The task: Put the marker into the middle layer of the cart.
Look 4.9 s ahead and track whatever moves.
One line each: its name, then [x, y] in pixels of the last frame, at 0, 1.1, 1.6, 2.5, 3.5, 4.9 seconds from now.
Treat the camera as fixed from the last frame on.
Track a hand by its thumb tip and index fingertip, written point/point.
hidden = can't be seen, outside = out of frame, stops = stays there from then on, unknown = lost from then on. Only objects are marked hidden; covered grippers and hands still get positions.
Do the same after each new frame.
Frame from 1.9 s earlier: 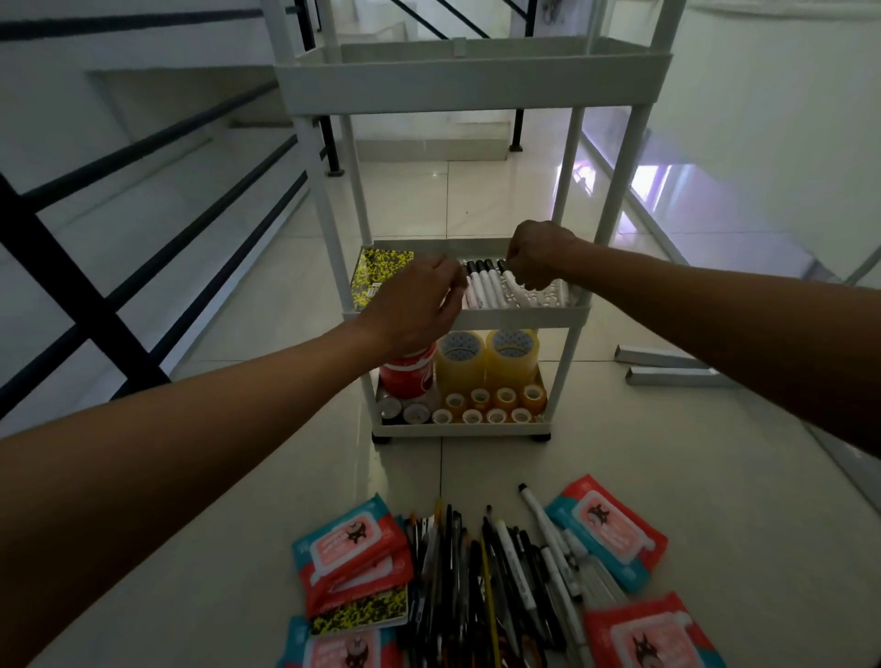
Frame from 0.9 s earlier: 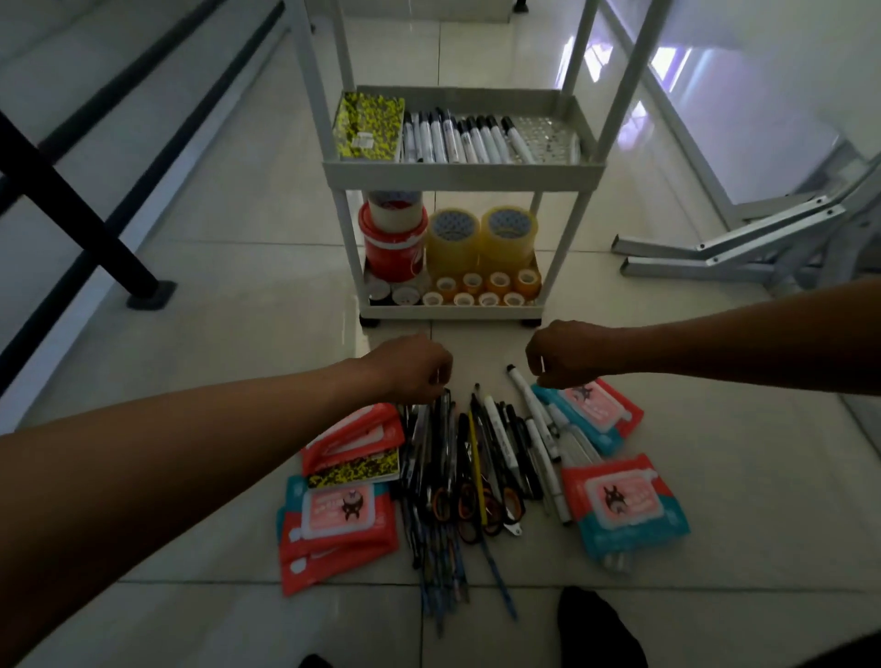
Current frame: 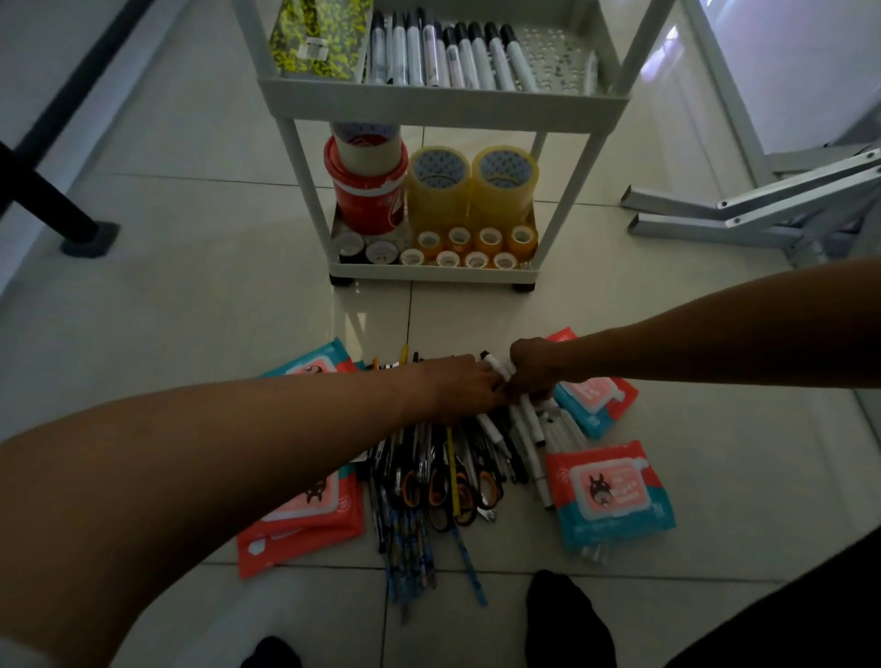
bunch of white markers: [518, 416] [471, 328] [443, 280] outside [530, 21] [573, 68]
left hand: [475, 402]/[507, 389] [477, 338]/[481, 346] [451, 287]/[462, 285] outside [554, 13]/[545, 28] [556, 62]/[553, 53]
right hand: [505, 396]/[519, 381] [466, 314]/[468, 319] [437, 258]/[430, 267] outside outside [550, 44]/[571, 27]

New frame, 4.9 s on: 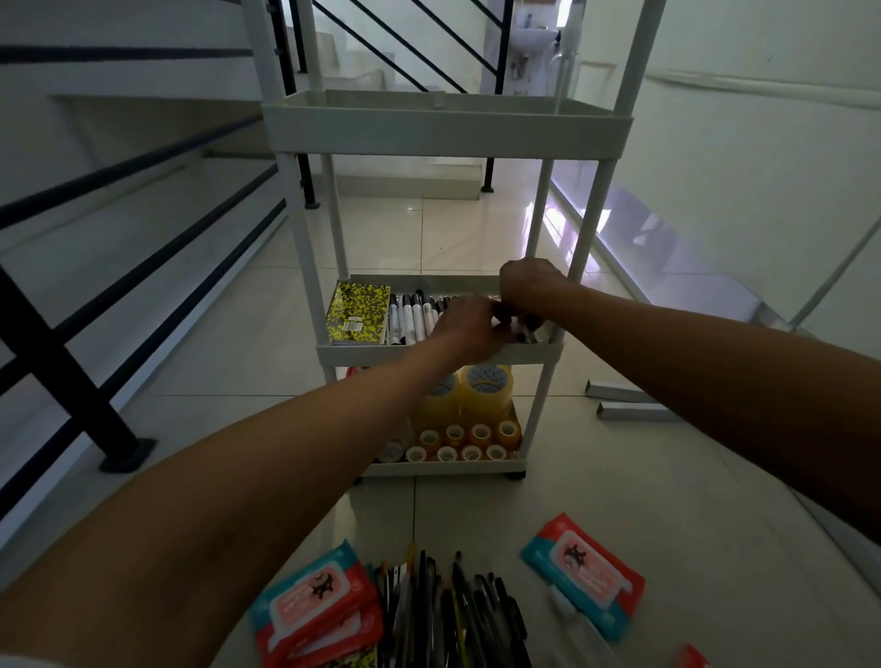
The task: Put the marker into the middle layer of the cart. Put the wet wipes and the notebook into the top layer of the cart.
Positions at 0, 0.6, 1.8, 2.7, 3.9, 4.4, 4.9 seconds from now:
pair of red and teal wet wipes packs: [315, 606] [315, 606] [315, 606] [315, 606] [311, 642] [309, 638] [350, 561]
left hand: [511, 326]/[508, 318] [520, 338]/[517, 334] [441, 441]/[435, 411] [347, 615]/[349, 564] outside/[338, 574] [340, 657]/[328, 566] [371, 506]/[366, 530]
right hand: [505, 313]/[517, 305] [517, 308]/[520, 300] [466, 421]/[472, 390] [475, 570]/[468, 549] [456, 582]/[452, 563] [437, 601]/[441, 584] [394, 601]/[404, 595]

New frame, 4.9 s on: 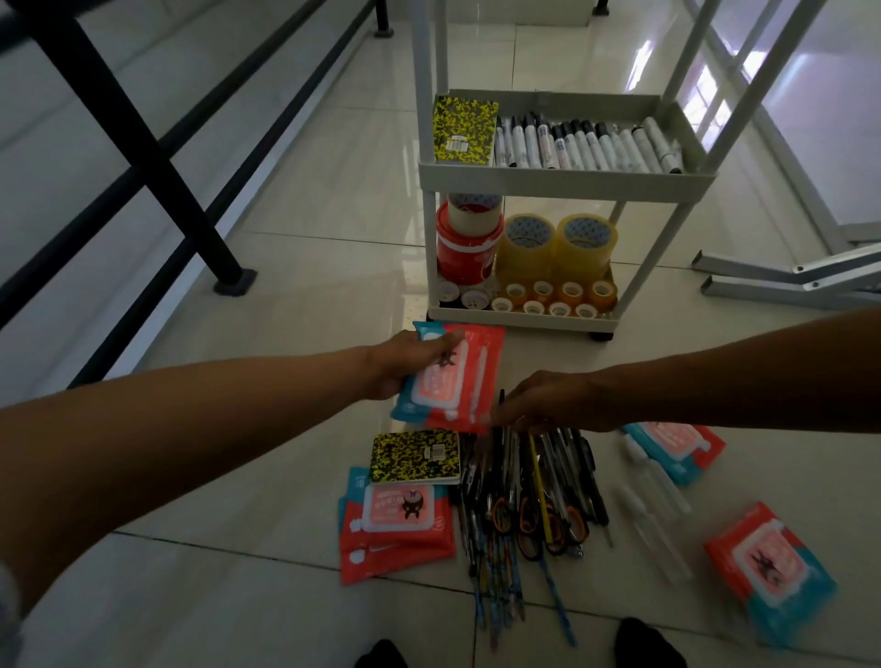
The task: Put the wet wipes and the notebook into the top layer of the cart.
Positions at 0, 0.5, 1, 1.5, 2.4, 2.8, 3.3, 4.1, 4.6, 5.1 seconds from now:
pair of red and teal wet wipes packs: [449, 376] [505, 380] [495, 360] [492, 381] [490, 417] [479, 445] [472, 394] [477, 401] [503, 405] [516, 401]
red and teal wet wipes pack: [399, 507] [399, 507] [399, 507] [399, 507] [382, 466] [393, 427] [463, 331] [464, 371] [480, 378] [485, 377]
red and teal wet wipes pack: [394, 552] [394, 552] [394, 552] [394, 552] [394, 552] [394, 552] [394, 552] [394, 552] [368, 450] [436, 375]
yellow and black patterned notebook: [416, 456] [416, 456] [416, 456] [416, 455] [406, 421] stops
left hand: [463, 339]/[456, 360] [501, 383]/[496, 373] [482, 375]/[480, 361] [421, 466]/[390, 437] [368, 450]/[373, 448] [400, 400]/[407, 394] [454, 324]/[451, 354] [382, 379]/[377, 396] [360, 456]/[330, 444] [452, 358]/[446, 377]
right hand: [486, 416]/[489, 417] [506, 393]/[502, 384] [506, 348]/[500, 345] [496, 382]/[488, 369] [507, 407]/[492, 394] [494, 425]/[475, 411] [488, 385]/[473, 372] [489, 393]/[484, 378] [506, 402]/[499, 373] [524, 388]/[509, 380]

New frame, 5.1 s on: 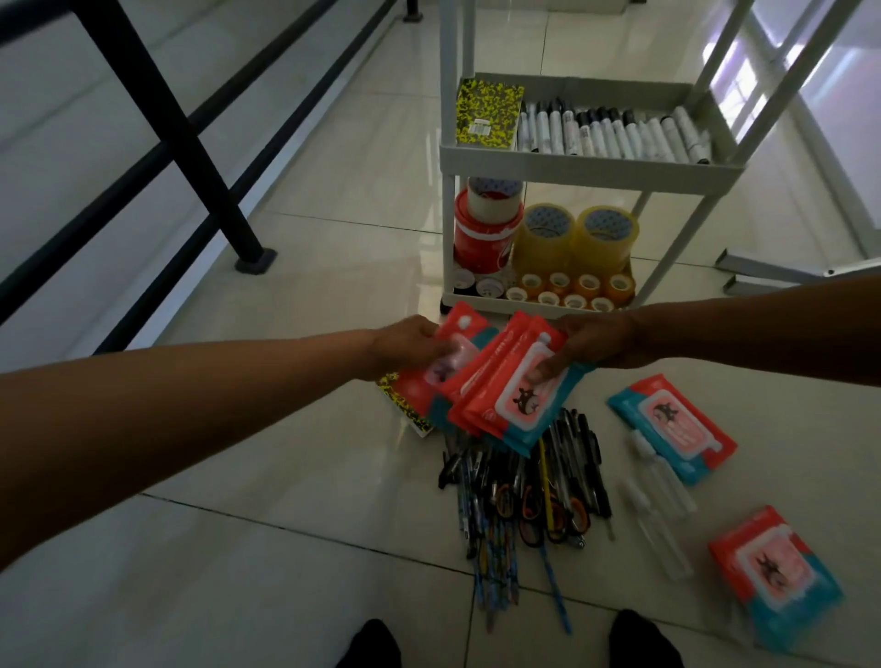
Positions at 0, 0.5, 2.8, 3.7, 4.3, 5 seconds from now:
pair of red and teal wet wipes packs: [523, 384] [548, 379] [579, 388] [544, 345] [568, 196] outside
red and teal wet wipes pack: [496, 364] [525, 361] [568, 367] [527, 339] [557, 163] outside
red and teal wet wipes pack: [446, 358] [517, 385] [581, 385] [540, 339] [607, 45] hidden
red and teal wet wipes pack: [672, 427] [672, 427] [609, 404] [558, 349] [584, 206] outside
red and teal wet wipes pack: [775, 573] [775, 573] [786, 577] [609, 360] [650, 186] outside
left hand: [463, 343]/[457, 363] [553, 395]/[545, 373] [608, 397]/[592, 371] [571, 333]/[554, 330] [633, 151]/[574, 146] outside
right hand: [533, 376]/[519, 368] [574, 333]/[577, 346] [787, 545]/[748, 521] [604, 338]/[591, 382] [629, 160]/[595, 169] outside

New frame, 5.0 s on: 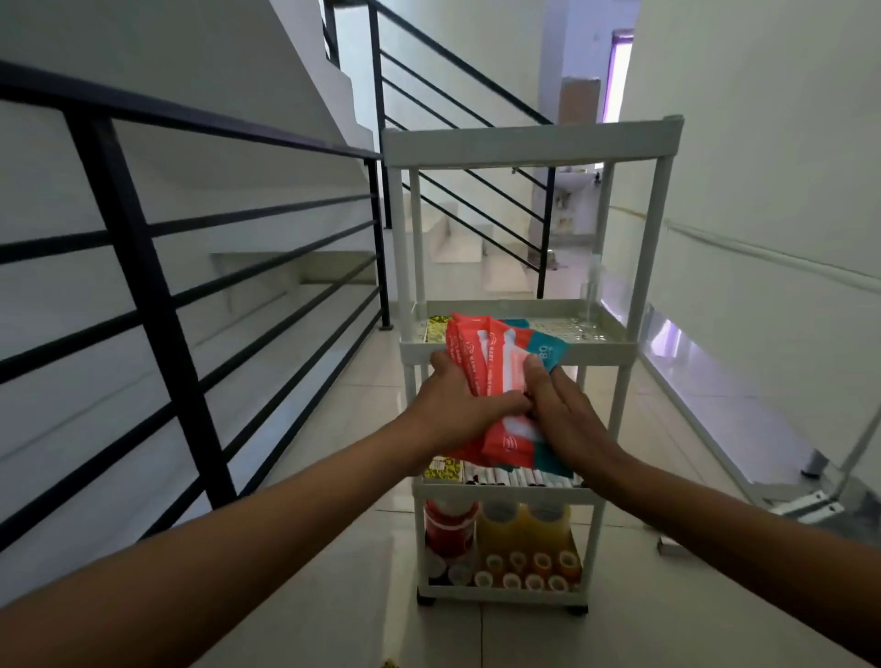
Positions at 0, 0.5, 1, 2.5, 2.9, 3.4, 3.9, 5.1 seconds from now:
pair of red and teal wet wipes packs: [489, 386] [476, 271] [460, 253] [450, 295] [446, 308] [439, 318] [441, 314] [420, 299]
red and teal wet wipes pack: [472, 369] [459, 259] [446, 243] [438, 303] [435, 313] [427, 321] [427, 318] [406, 299]
red and teal wet wipes pack: [458, 361] [447, 250] [437, 237] [427, 305] [426, 315] [419, 322] [419, 319] [389, 300]
red and teal wet wipes pack: [502, 390] [488, 273] [472, 258] [460, 298] [455, 310] [449, 317] [451, 312] [431, 293]
red and teal wet wipes pack: [524, 393] [507, 274] [487, 261] [472, 299] [465, 309] [461, 312] [464, 306] [445, 288]
yellow and black patterned notebook: [438, 329] [438, 329] [438, 329] [484, 320] [508, 336] hidden hidden [507, 322]
left hand: [528, 395]/[468, 352] [506, 259]/[464, 247] [487, 243]/[446, 233] [478, 276]/[437, 239] [476, 291]/[439, 282] [455, 287]/[440, 284] [442, 279]/[417, 254] [499, 328]/[480, 326]
right hand: [530, 359]/[510, 365] [531, 239]/[509, 262] [525, 274]/[513, 283] [480, 330]/[474, 331] [466, 307]/[465, 320] [447, 337]/[445, 315] [454, 335]/[455, 308] [494, 337]/[531, 317]

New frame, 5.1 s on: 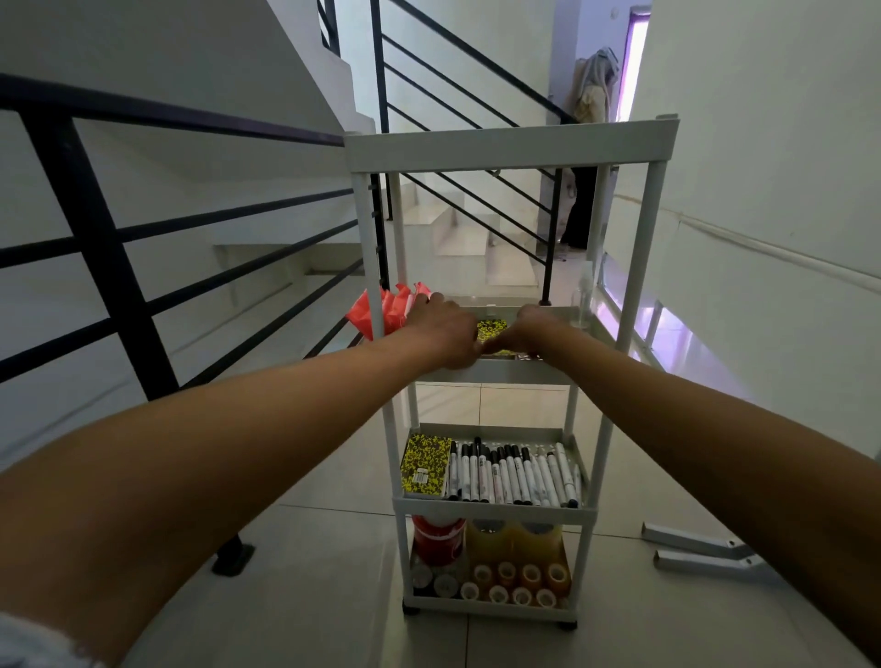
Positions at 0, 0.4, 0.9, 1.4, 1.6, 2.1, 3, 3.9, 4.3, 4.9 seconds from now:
pair of red and teal wet wipes packs: [398, 310] [400, 311] [400, 309] [399, 308] [399, 309] [415, 322] stops
red and teal wet wipes pack: [410, 303] [413, 302] [413, 300] [412, 301] [412, 300] [430, 324] stops
red and teal wet wipes pack: [423, 299] [424, 299] [424, 298] [423, 298] [423, 297] [447, 328] stops
yellow and black patterned notebook: [491, 335] [490, 334] [493, 339] [489, 337] [490, 329] [499, 316] [479, 388] [428, 466] stops
left hand: [482, 342]/[464, 337] [473, 343]/[460, 339] [465, 345]/[458, 340] [459, 348]/[456, 338] [463, 348]/[457, 335] [497, 331]/[470, 330] [435, 398]/[438, 398] [404, 491]/[387, 472] [415, 501]/[395, 477] [415, 505]/[394, 477]
right hand: [478, 350]/[519, 327] [498, 344]/[513, 337] [532, 332]/[540, 327] [494, 346]/[518, 338] [499, 337]/[518, 332] [503, 331]/[498, 331] [476, 395]/[475, 404] [429, 463]/[440, 474] [436, 469]/[456, 475] [432, 472]/[450, 477]

